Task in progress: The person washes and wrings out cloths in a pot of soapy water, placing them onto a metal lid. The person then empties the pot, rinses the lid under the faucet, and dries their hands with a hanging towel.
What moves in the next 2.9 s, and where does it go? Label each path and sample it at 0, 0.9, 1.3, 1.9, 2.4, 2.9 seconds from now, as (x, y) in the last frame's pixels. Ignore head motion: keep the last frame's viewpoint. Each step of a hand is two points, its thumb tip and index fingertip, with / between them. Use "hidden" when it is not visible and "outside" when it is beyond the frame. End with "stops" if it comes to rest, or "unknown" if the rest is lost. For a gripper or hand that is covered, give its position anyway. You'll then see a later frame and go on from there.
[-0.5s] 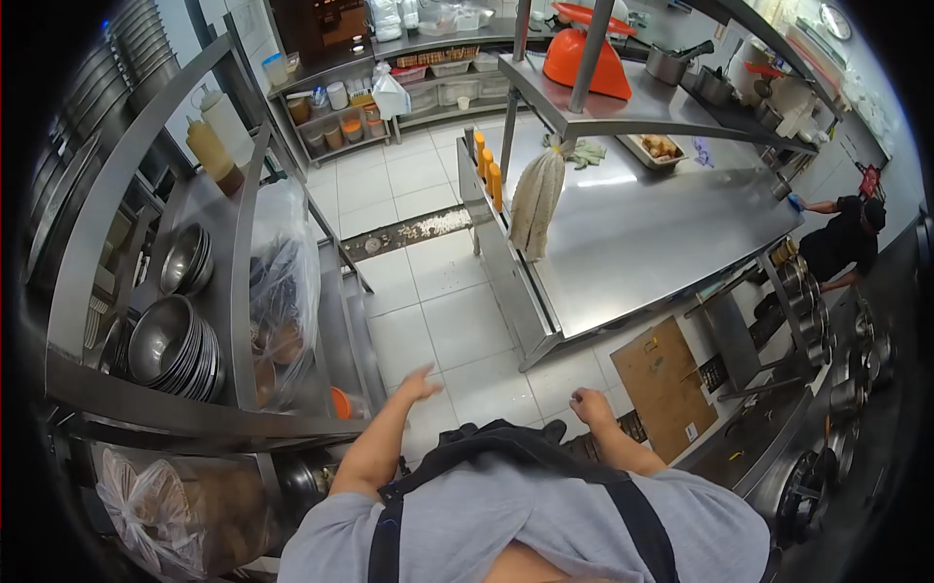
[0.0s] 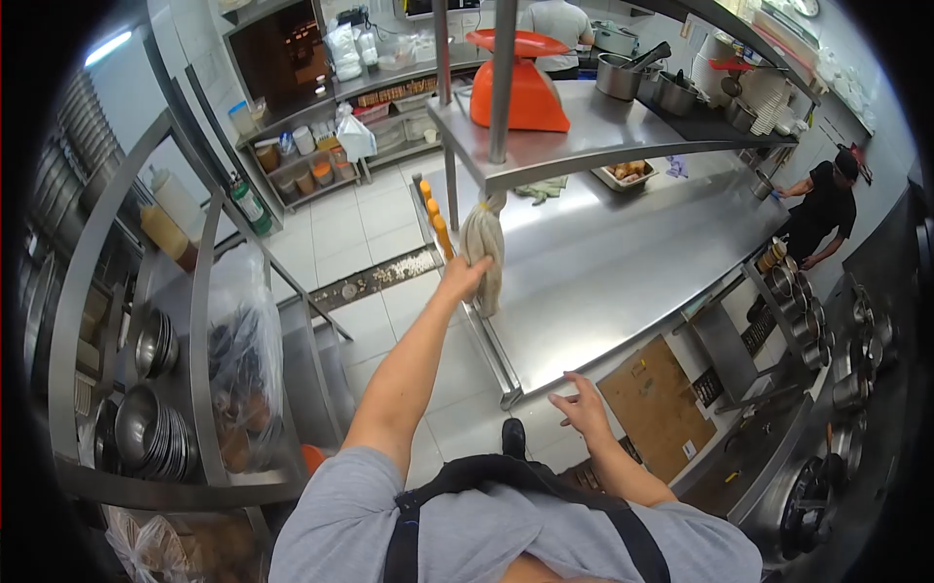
off-white towel: (485, 255) (508, 318) (469, 281) (571, 260) (493, 274) (490, 281)
left hand: (490, 258)/(478, 258) (504, 175)/(546, 157) (514, 277)/(511, 252) (520, 262)/(542, 253) (481, 266)/(485, 262) (336, 272)/(341, 274)
right hand: (552, 398)/(565, 376) (509, 263)/(490, 268) (504, 304)/(497, 291) (482, 227)/(473, 202) (504, 274)/(489, 273) (425, 310)/(433, 303)

